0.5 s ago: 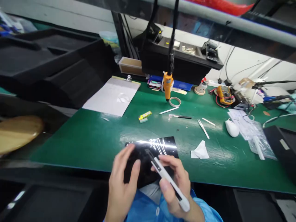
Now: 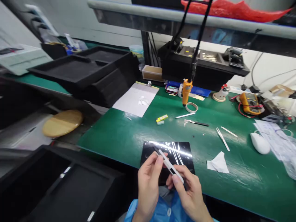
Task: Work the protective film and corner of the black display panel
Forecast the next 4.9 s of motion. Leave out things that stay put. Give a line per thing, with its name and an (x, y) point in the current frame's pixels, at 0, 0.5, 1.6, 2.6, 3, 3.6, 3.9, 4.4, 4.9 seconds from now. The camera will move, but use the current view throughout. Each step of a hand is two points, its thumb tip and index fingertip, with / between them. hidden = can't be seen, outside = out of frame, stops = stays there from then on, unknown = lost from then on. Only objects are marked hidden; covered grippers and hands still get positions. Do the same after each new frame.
white utility knife: (170, 166) (166, 179) (148, 169) (170, 170) (179, 166) (195, 161) (198, 158) (174, 154) (166, 159)
white knife end cap: (181, 180) (168, 204) hidden (183, 157) (191, 157) (205, 154) (204, 152) (200, 161) (184, 167)
left hand: (161, 153)/(164, 156) (163, 156)/(170, 162) (150, 151)/(151, 155) (168, 170)/(176, 164) (177, 166)/(186, 165) (198, 159)/(202, 168) (203, 153)/(199, 166) (175, 144)/(175, 150) (158, 146)/(164, 158)
right hand: (173, 177)/(167, 168) outside/(164, 187) outside/(151, 215) (181, 157)/(178, 155) (187, 155)/(186, 166) (204, 152)/(200, 158) (205, 148)/(198, 151) (200, 157)/(197, 157) (184, 165)/(184, 166)

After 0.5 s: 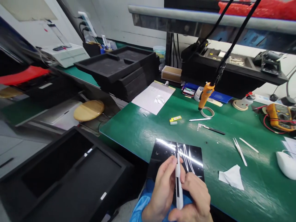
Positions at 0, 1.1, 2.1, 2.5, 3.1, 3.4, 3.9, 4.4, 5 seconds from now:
white utility knife: (179, 179) (160, 165) (182, 171) (191, 170) (208, 168) (212, 166) (188, 156) (179, 160) (174, 161)
white knife end cap: (179, 204) hidden (198, 162) (205, 163) (219, 163) (218, 162) (213, 170) (195, 172) (188, 173)
left hand: (179, 155)/(182, 163) (163, 149)/(164, 153) (181, 170)/(188, 166) (190, 169)/(198, 170) (212, 167)/(215, 177) (219, 162)/(211, 175) (190, 147)/(188, 152) (172, 145)/(176, 158) (176, 149)/(176, 166)
right hand: outside/(176, 186) outside/(160, 210) (196, 160)/(192, 158) (202, 161)/(198, 171) (218, 161)/(213, 167) (220, 157)/(211, 159) (213, 166)/(209, 165) (196, 170)/(195, 171) (186, 173)/(185, 177)

